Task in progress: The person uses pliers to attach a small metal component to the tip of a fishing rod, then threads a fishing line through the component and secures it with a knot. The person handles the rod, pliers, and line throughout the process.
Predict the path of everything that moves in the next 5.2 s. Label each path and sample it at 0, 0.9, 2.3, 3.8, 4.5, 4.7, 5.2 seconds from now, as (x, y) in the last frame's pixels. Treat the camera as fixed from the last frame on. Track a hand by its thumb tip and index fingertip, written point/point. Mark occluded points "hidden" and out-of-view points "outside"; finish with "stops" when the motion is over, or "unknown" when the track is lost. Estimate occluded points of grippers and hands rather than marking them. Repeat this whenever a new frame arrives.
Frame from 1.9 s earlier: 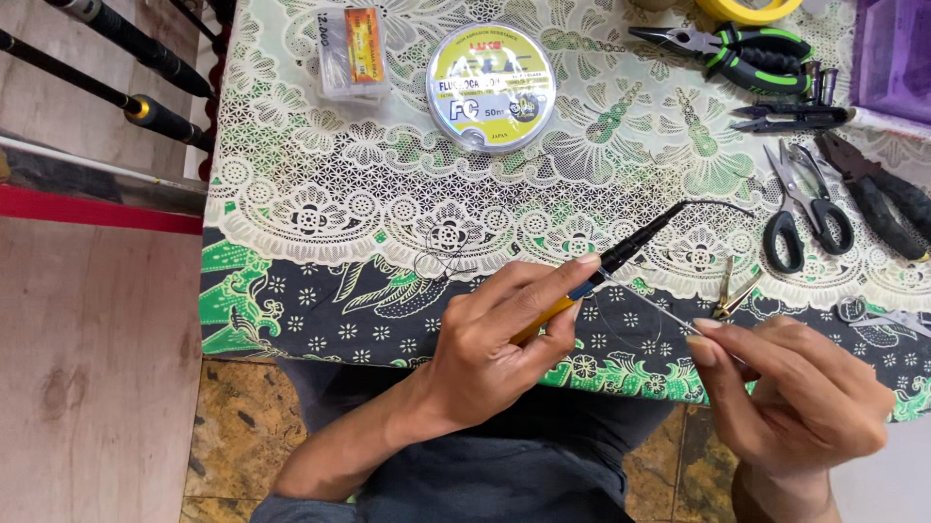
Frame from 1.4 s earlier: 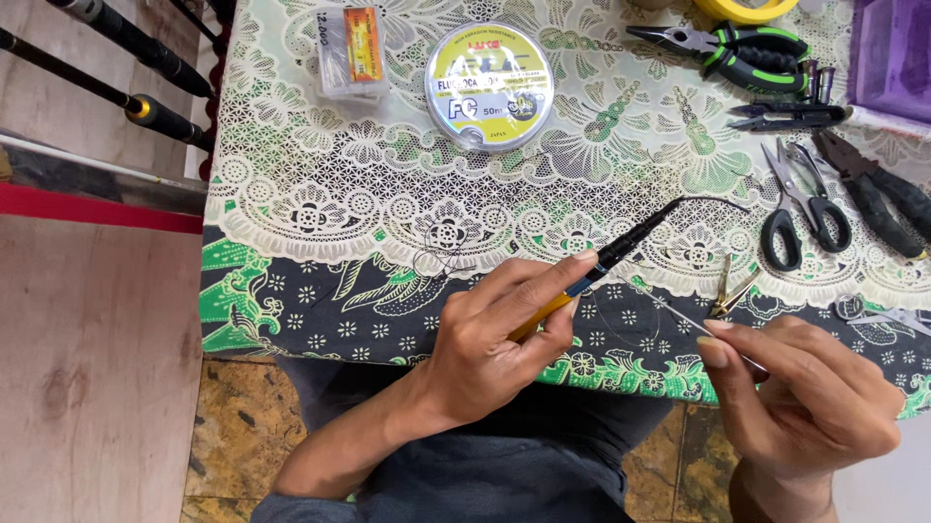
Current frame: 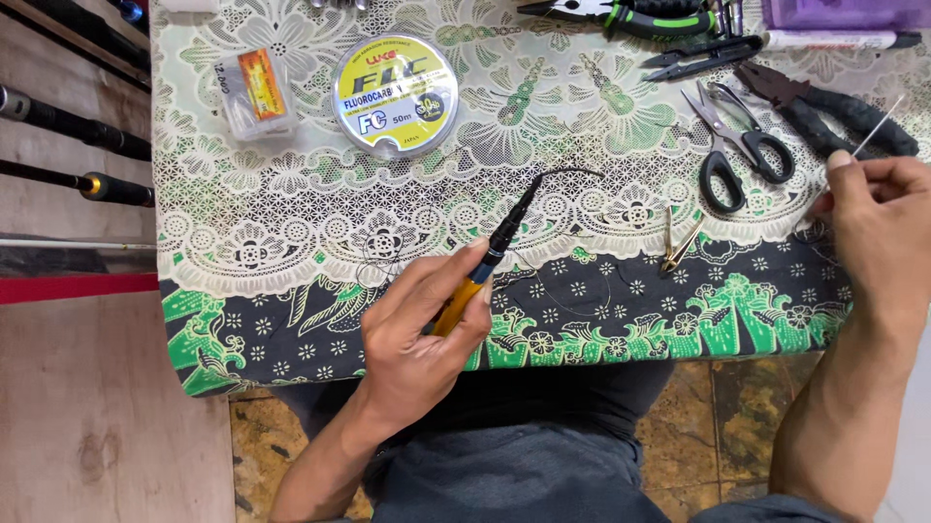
yellow and black telescopic fishing rod: (461, 299) (462, 303) (451, 278) (441, 279) stops
thin metal needle tool: (864, 144) (819, 168) stops
gold metal nail clipper: (676, 247) (670, 229) (541, 179) (455, 226) (460, 233) (458, 234) (452, 238)
thin dark line: (579, 298) (577, 304) hidden (556, 313) stops
left hand: (483, 293)/(474, 246) (483, 287)/(481, 246) (454, 280)/(475, 241) stops
right hand: (839, 153)/(837, 179) (663, 245)/(695, 225) (548, 205)/(565, 201) (503, 245)/(483, 186) (514, 250)/(499, 199) (511, 250)/(497, 199) (519, 254)/(506, 205)

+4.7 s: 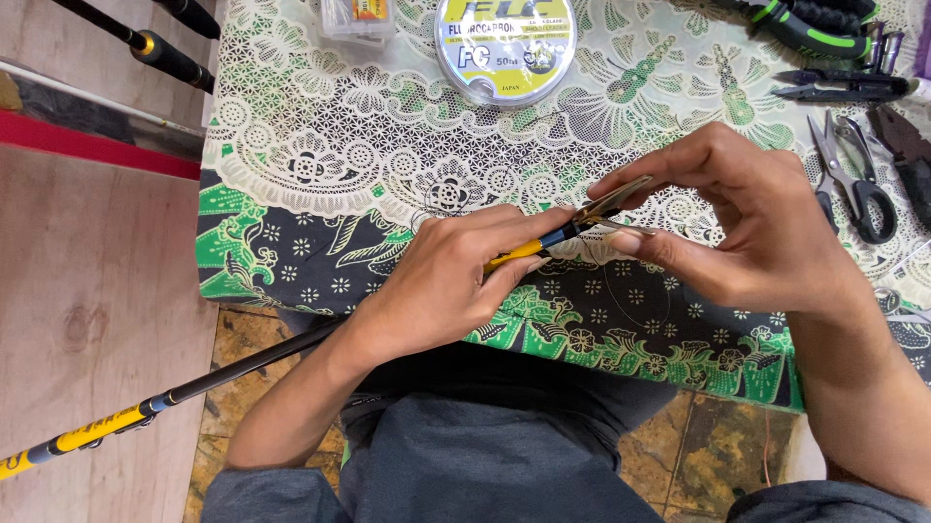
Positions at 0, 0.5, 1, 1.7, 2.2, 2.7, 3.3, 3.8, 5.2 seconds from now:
yellow and black telescopic fishing rod: (521, 250) (520, 249) (520, 248) (521, 247) (517, 240) (496, 230) (497, 286) (556, 310) (566, 275)
gold metal nail clipper: (610, 208) (612, 211) (615, 214) (616, 215) (734, 113) (753, 207) (769, 272) stops
thin dark line: (637, 320) (636, 320) (635, 319) (635, 320) (640, 322) (640, 322) hidden hidden (712, 285)
left hand: (536, 259)/(568, 207) (534, 256)/(566, 207) (534, 256)/(567, 207) (530, 258)/(564, 195) (534, 253)/(552, 181) (522, 240)/(525, 191) (533, 298)/(530, 248) (597, 327)/(599, 271) (579, 302)/(571, 291)
right hand: (616, 239)/(618, 179) (623, 246)/(629, 189) (626, 244)/(628, 191) (624, 246)/(626, 197) (711, 114)/(789, 38) (739, 220)/(764, 230) (713, 288)/(727, 259) (741, 391)/(597, 226) (821, 339)/(803, 336)

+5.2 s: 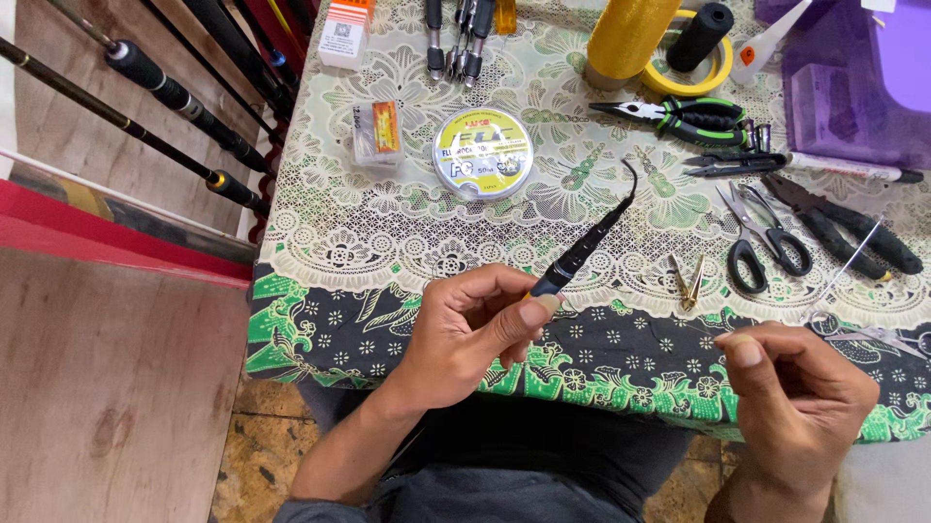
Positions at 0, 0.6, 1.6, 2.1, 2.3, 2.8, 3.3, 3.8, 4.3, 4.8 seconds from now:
yellow and black telescopic fishing rod: (535, 295) (518, 288) (530, 297) (552, 286) (552, 283) (554, 287) (553, 297) (525, 307) (517, 306) (516, 302)
thin dark line: (662, 312) (674, 343) (671, 322) (670, 324) (671, 324) (669, 324) (664, 326) stops
left hand: (545, 310)/(542, 308) (549, 302)/(536, 277) (555, 313)/(546, 296) (548, 305)/(559, 315) (543, 300)/(561, 310) (539, 304)/(563, 309) (554, 317)/(551, 328) (557, 325)/(546, 267) (553, 319)/(546, 270) (550, 316)/(553, 274)
right hand: (740, 337)/(731, 339) (751, 390)/(750, 382) (737, 340)/(731, 339) (734, 344)/(730, 340) (734, 351)/(732, 343) (731, 344)/(727, 340) (717, 346)/(715, 342) (708, 346)/(709, 342) (710, 353)/(710, 348) (714, 349)/(713, 350)

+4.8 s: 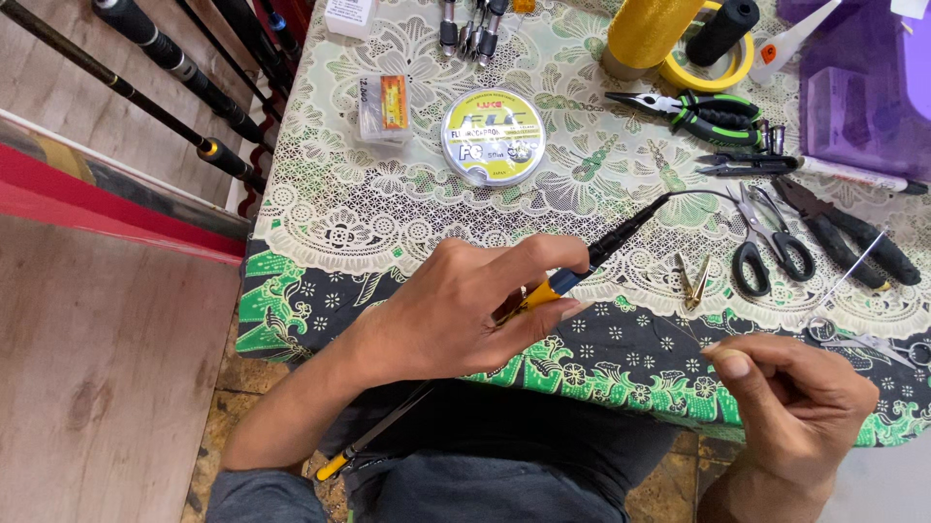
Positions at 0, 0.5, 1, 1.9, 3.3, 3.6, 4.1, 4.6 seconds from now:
yellow and black telescopic fishing rod: (540, 295) (532, 285) (524, 284) (529, 280) (531, 287) (531, 283) (527, 275) (515, 264)
thin dark line: (669, 324) (671, 320) (664, 318) (649, 315) stops
left hand: (576, 312)/(582, 267) (567, 294)/(582, 256) (554, 285)/(571, 258) (553, 294)/(550, 243) (573, 301)/(548, 253) (568, 307)/(557, 242) (567, 295)/(558, 250) (549, 271)/(548, 239)
right hand: (725, 351)/(723, 352) (722, 342)/(720, 337) (711, 341)/(714, 337) (693, 332)/(690, 331) (696, 332)/(696, 328) (696, 332)/(694, 331) (694, 331)/(692, 328) (701, 328)/(699, 325)

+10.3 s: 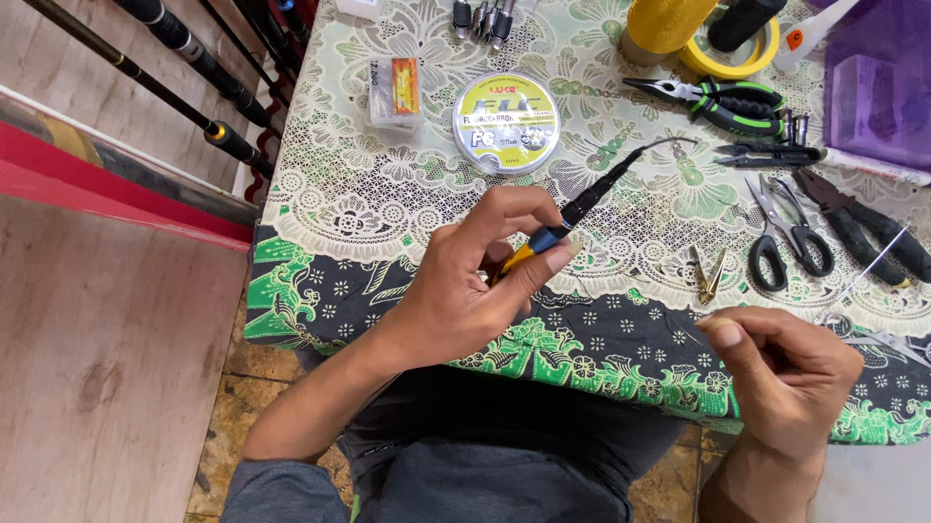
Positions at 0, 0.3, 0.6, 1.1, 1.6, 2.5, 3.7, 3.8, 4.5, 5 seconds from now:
yellow and black telescopic fishing rod: (519, 256) (518, 260) (519, 261) (518, 262) (524, 261) (523, 262) (507, 259) stops
left hand: (566, 259)/(556, 222) (568, 262)/(558, 228) (568, 259)/(562, 234) (565, 255)/(560, 233) (574, 257)/(569, 231) (569, 256)/(573, 237) (557, 248)/(547, 226) (558, 248)/(549, 226) (561, 252)/(538, 225) (555, 249)/(543, 231)

